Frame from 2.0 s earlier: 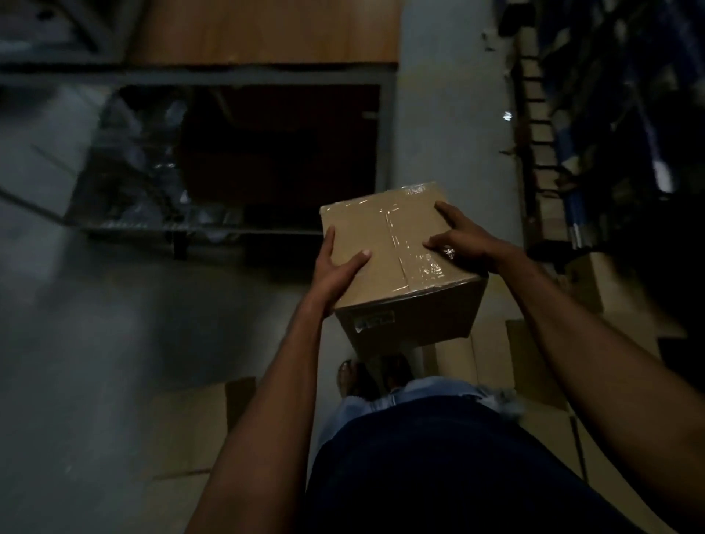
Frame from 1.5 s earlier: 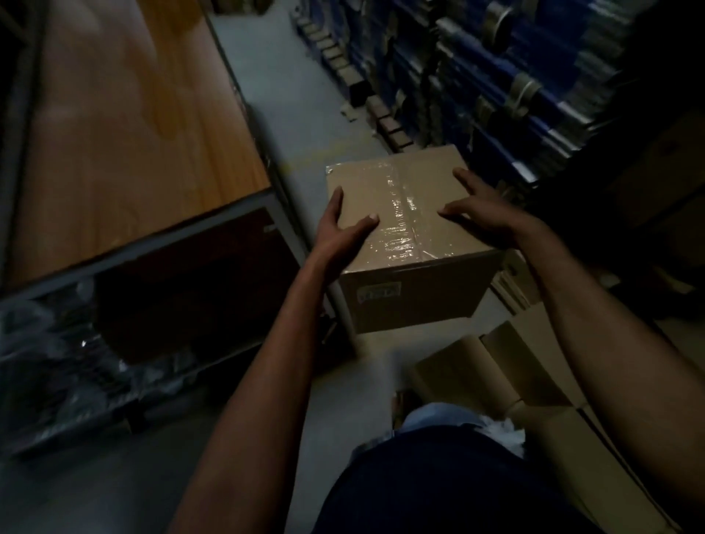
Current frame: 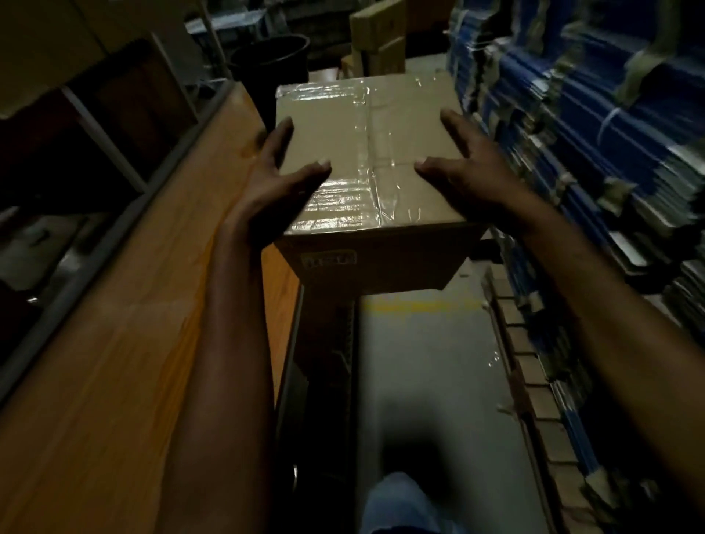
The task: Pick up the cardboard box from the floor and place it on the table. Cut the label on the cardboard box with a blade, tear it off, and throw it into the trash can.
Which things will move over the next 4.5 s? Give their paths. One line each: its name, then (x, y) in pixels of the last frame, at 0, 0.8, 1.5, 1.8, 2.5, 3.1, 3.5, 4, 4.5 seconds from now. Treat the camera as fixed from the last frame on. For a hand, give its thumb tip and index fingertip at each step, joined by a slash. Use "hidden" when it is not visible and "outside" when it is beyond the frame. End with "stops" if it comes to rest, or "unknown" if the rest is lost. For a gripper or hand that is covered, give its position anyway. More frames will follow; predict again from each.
taped cardboard box: (374, 182) (238, 109) (252, 137) (259, 124) (255, 128) (261, 124) (268, 115) stops
small blue blade: hidden hidden (314, 128) (314, 128) (304, 150) (323, 122) (319, 78) (311, 95) (304, 130)
white and yellow barcode label: (329, 259) (252, 116) (288, 119) (303, 103) stops
left hand: (330, 167)/(293, 122) (200, 81)/(155, 74) (211, 127)/(174, 128) (227, 117)/(214, 106) (227, 115)/(215, 108) (236, 110)/(225, 103) (252, 102)/(243, 96) (262, 91)/(247, 86) (267, 90)/(249, 89)
right hand: (418, 164)/(445, 113) (249, 76)/(241, 58) (241, 91)/(219, 88) (249, 81)/(242, 89) (312, 167)/(303, 166) (322, 135)/(320, 136) (318, 98)/(312, 95) (312, 116)/(307, 109) (309, 149)/(306, 142)

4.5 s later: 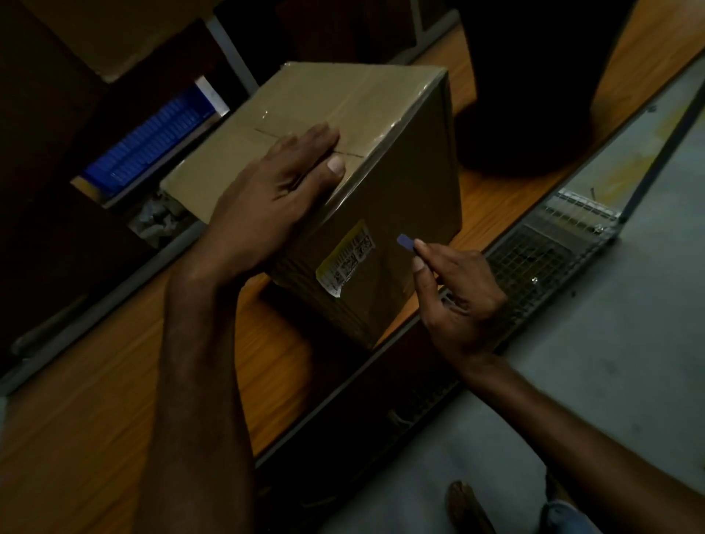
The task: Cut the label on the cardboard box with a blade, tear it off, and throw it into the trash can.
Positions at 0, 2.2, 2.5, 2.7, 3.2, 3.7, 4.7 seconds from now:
small blue blade: (408, 243) hidden (364, 281) (351, 297) (362, 312) (355, 301) (370, 303)
left hand: (336, 158)/(333, 122) (326, 159)/(333, 131) (333, 160)/(334, 125) (336, 154)/(335, 125) (355, 146)/(349, 120) (357, 146)/(350, 120) (354, 154)/(344, 117)

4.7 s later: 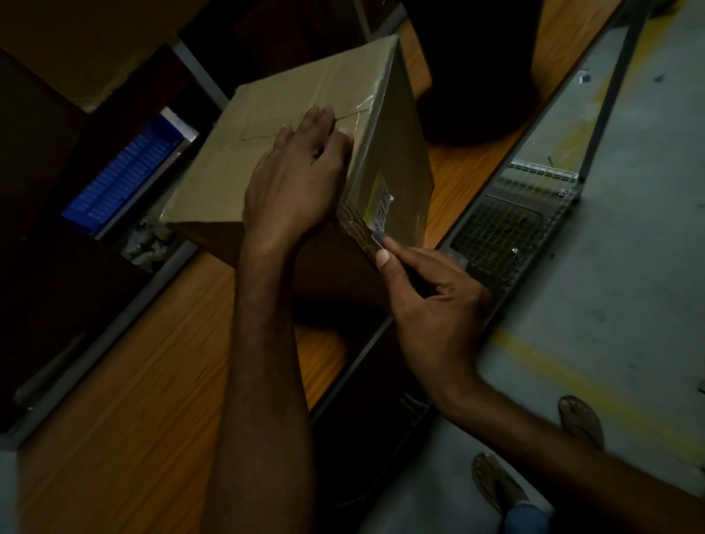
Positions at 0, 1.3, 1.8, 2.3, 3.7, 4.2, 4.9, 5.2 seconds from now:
taped cardboard box: (314, 176) (308, 175) (309, 175) (310, 175) (308, 171) (315, 160) (312, 166) (311, 168)
small blue blade: (379, 240) (417, 241) (397, 245) (385, 255) (452, 196) (450, 162) stops
white and yellow barcode label: (379, 204) (379, 204) (379, 204) (379, 204) (379, 204) (379, 204) (390, 171) (396, 175)
left hand: (340, 124)/(324, 98) (340, 122)/(325, 97) (341, 120)/(325, 96) (339, 121)/(322, 97) (344, 112)/(328, 89) stops
right hand: (387, 255)/(391, 237) (425, 250)/(417, 243) (411, 256)/(405, 248) (393, 265)/(397, 248) (458, 200)/(458, 193) (455, 160)/(445, 159) (388, 225)/(390, 207) (409, 203)/(406, 206)

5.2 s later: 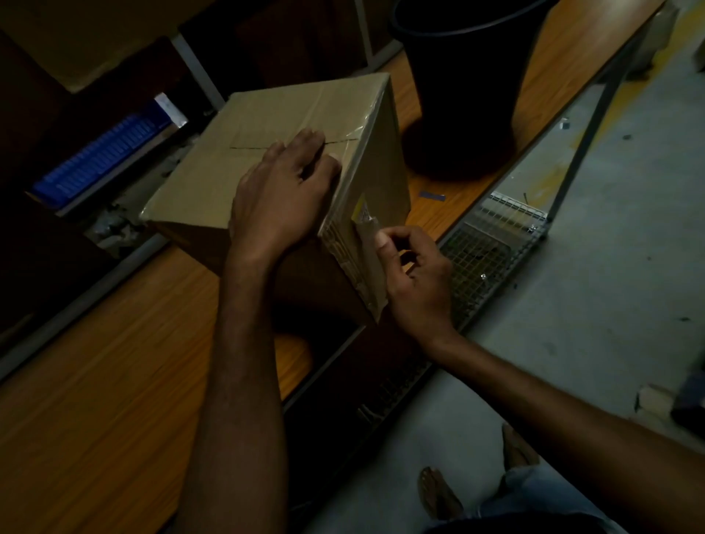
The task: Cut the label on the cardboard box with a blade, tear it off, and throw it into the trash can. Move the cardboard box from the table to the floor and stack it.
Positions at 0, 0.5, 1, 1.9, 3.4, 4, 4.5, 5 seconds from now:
taped cardboard box: (293, 193) (294, 197) (313, 187) (326, 180) (315, 164) stops
white and yellow barcode label: (367, 222) (439, 193) outside outside hidden hidden hidden hidden
left hand: (332, 148)/(318, 122) (332, 149)/(317, 122) (345, 128)/(328, 105) (338, 129)/(324, 103) (342, 129)/(328, 108) stops
right hand: (381, 237)/(379, 239) (453, 199)/(447, 203) outside outside (366, 240)/(361, 200) (364, 257)/(365, 219) (373, 213)/(373, 178) (354, 250)/(356, 208)

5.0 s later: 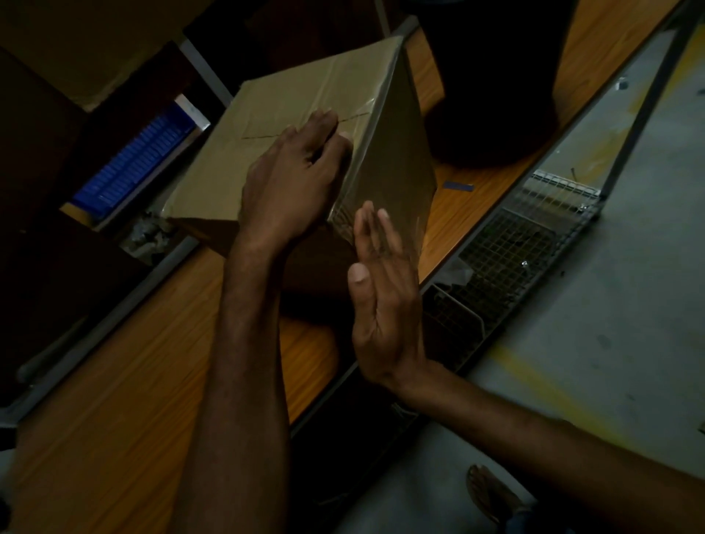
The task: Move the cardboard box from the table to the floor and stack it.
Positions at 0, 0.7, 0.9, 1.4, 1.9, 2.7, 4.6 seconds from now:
taped cardboard box: (314, 171) (317, 169) (315, 170) (314, 171) (313, 171) (314, 177) (253, 236)
left hand: (341, 128)/(329, 102) (341, 126)/(329, 102) (340, 126)/(328, 103) (341, 126)/(330, 102) (339, 129)/(330, 105) (339, 126)/(330, 110) (94, 238)/(40, 247)
right hand: (361, 262)/(364, 213) (378, 250)/(379, 207) (379, 269)/(378, 227) (384, 215)/(388, 180) (366, 252)/(366, 205) (408, 260)/(378, 240) (192, 122)/(164, 103)

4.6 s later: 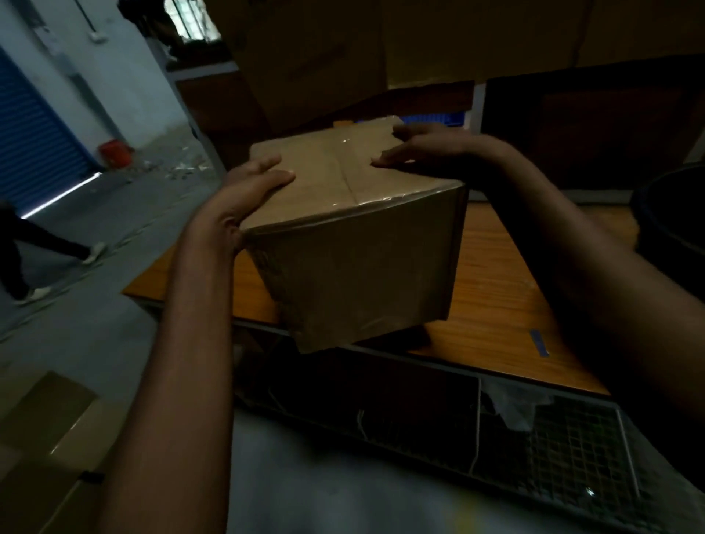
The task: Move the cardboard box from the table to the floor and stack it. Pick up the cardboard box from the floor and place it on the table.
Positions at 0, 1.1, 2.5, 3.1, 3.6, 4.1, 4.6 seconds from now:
taped cardboard box: (355, 229) outside (28, 382) (34, 402) (22, 404) (17, 402) (9, 383)
left hand: (295, 173)/(284, 157) outside (32, 400)/(8, 405) (43, 415)/(34, 421) (59, 430)/(32, 422) (54, 423)/(34, 421) (56, 347)/(53, 342)
right hand: (376, 161)/(389, 135) outside (55, 377)/(59, 356) (64, 394)/(67, 378) (76, 407)/(59, 393) (80, 397)/(65, 389) (91, 331)/(93, 330)

